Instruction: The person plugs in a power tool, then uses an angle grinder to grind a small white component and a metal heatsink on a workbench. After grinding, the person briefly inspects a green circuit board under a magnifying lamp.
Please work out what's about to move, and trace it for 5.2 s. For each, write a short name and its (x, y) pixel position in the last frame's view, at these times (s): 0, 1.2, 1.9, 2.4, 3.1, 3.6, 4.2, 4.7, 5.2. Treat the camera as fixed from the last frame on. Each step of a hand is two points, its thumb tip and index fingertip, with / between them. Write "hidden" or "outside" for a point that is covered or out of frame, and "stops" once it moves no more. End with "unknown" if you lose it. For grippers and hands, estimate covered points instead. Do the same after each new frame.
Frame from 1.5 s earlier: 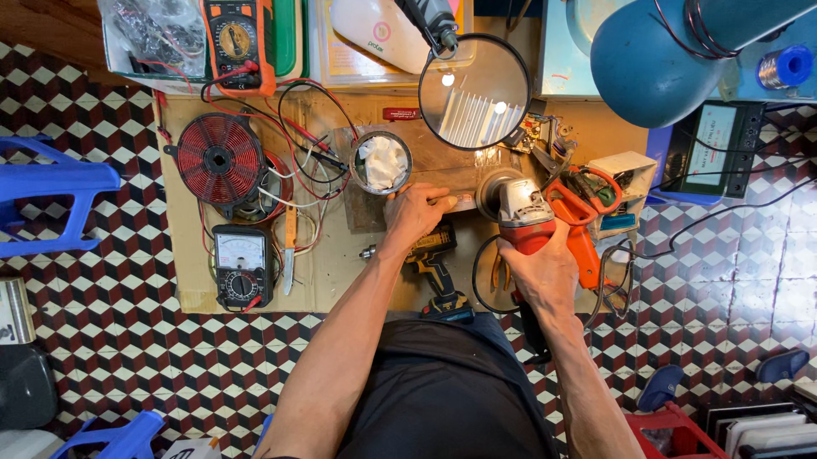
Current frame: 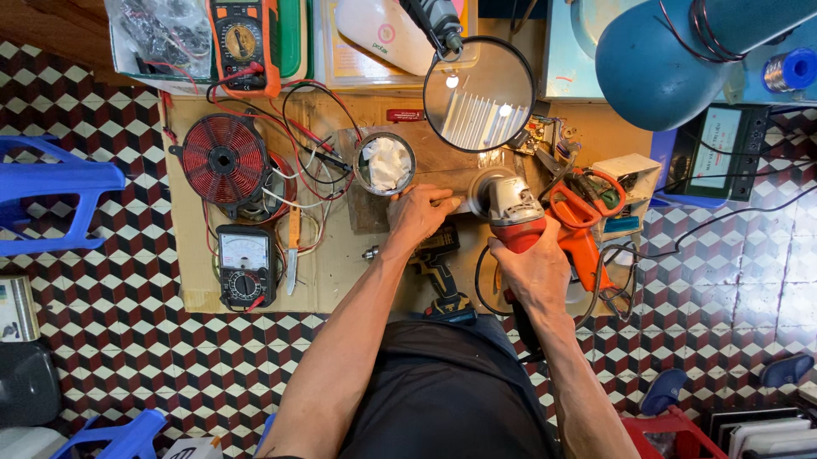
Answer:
red and grey angle grinder: (521, 240) (565, 255) (558, 257) (559, 258) (570, 269) (621, 323) (634, 302) (621, 301) (602, 309)
small white component: (465, 205) (464, 203) (463, 202) (454, 214) (472, 183) (515, 159) (526, 132) (535, 136) (492, 167)
left hand: (454, 203)/(446, 193) (459, 200)/(459, 201) (457, 206)/(456, 204) (452, 211)/(450, 211) (471, 186)/(464, 179) (506, 156)/(503, 152) (519, 132)/(513, 127) (530, 134)/(526, 129) (486, 167)/(482, 163)
right hand: (494, 242)/(540, 220) (534, 251)/(585, 232) (529, 256)/(579, 232) (528, 256)/(578, 235) (539, 267)/(590, 244) (603, 301)/(642, 293) (617, 283)/(646, 279) (632, 276)/(613, 262) (637, 284)/(590, 260)

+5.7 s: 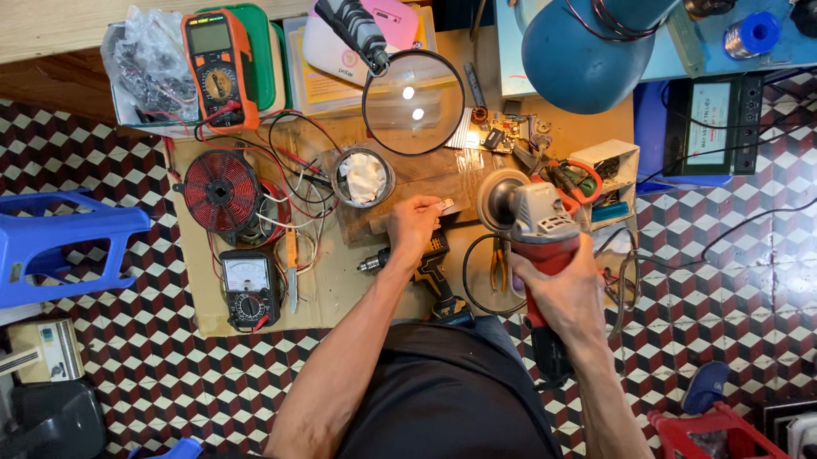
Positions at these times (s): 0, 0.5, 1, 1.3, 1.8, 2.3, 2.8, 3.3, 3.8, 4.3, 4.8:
red and grey angle grinder: (546, 259) (526, 243) (513, 242) (511, 241) (502, 239) (500, 240) stops
right hand: (514, 261)/(562, 234) (495, 247)/(544, 221) (484, 244)/(532, 214) (483, 244)/(530, 213) (477, 244)/(518, 213) (475, 245)/(514, 214) (473, 246)/(511, 220) (476, 243)/(518, 212) (472, 243)/(511, 218) stops

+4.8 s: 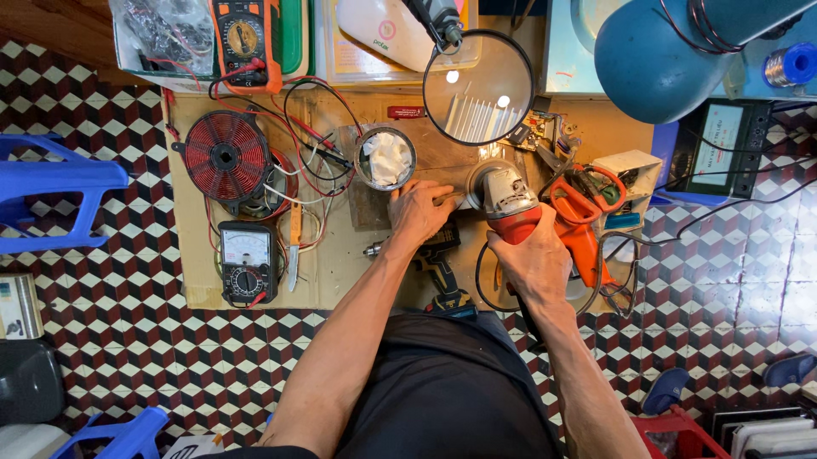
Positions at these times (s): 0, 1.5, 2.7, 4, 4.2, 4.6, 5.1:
red and grey angle grinder: (516, 232) (530, 233) (526, 232) (558, 246) (574, 260) (593, 264) (586, 246)
small white component: (463, 201) (464, 197) (471, 197) (472, 187) (492, 176) (507, 164) (514, 157)
left hand: (452, 202)/(448, 190) (455, 198)/(460, 188) (470, 195)/(456, 187) (465, 183)/(464, 179) (484, 180)/(489, 173) (503, 172)/(505, 166) (512, 175)/(507, 152)
right hand: (491, 234)/(533, 212) (502, 232)/(556, 205) (498, 231)/(544, 206) (526, 245)/(574, 229) (538, 253)/(600, 237) (558, 252)/(616, 240) (559, 237)/(611, 221)

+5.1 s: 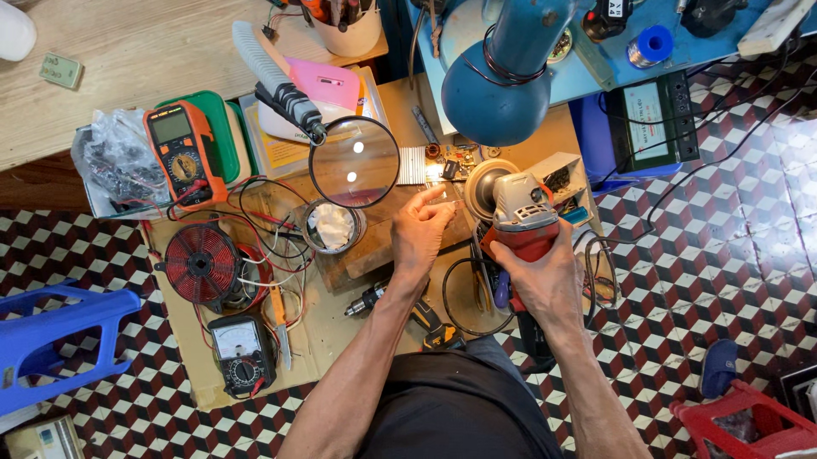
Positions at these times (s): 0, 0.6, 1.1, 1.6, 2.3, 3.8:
small white component: (447, 190) (444, 192) (443, 192) (440, 192) (440, 211) (423, 225)
left hand: (449, 206)/(441, 188) (445, 208)/(436, 188) (446, 208)/(436, 190) (444, 206)/(434, 189) (430, 217)/(430, 208) (412, 230)/(412, 222)

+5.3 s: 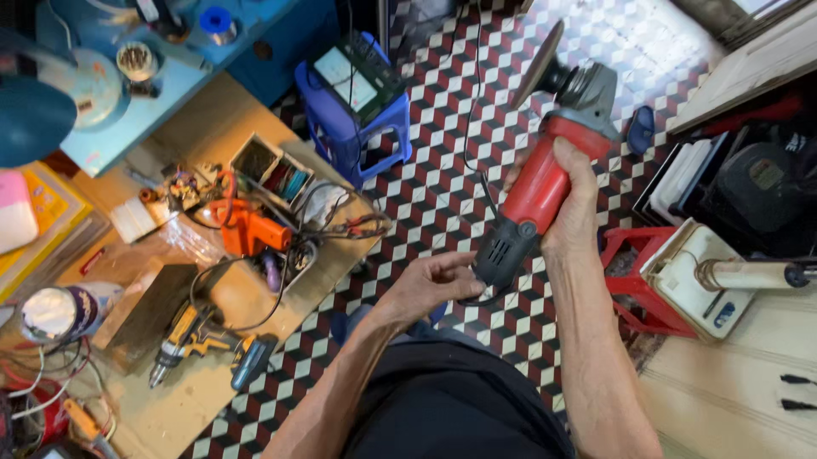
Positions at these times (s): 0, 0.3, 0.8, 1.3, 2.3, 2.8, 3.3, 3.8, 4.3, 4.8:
red and grey angle grinder: (544, 176) (662, 141) (707, 20) outside outside outside outside outside outside outside
left hand: (481, 290)/(483, 264) (583, 256)/(583, 212) (651, 102)/(619, 112) outside outside outside outside outside outside outside
right hand: (564, 148)/(532, 157) (665, 118)/(629, 131) (700, 21)/(664, 36) outside outside outside outside outside outside outside

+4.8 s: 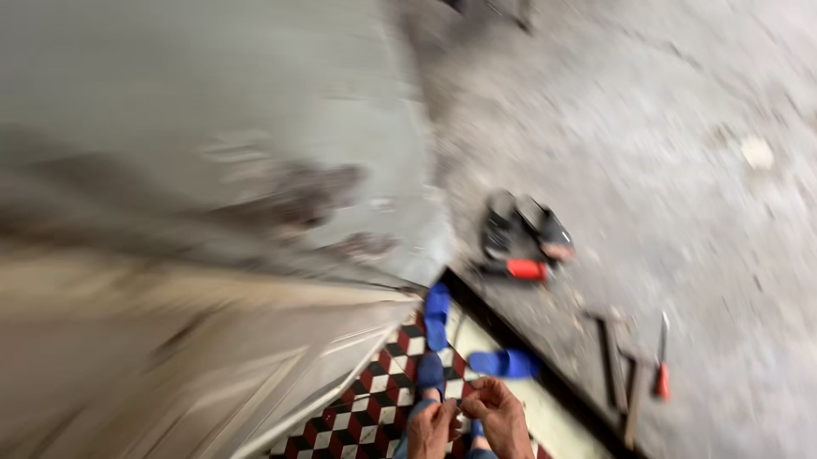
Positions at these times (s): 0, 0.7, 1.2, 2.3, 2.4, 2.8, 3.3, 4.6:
left hand: (450, 395)/(455, 405) outside outside outside outside outside outside outside
right hand: (469, 391)/(472, 379) outside outside unknown

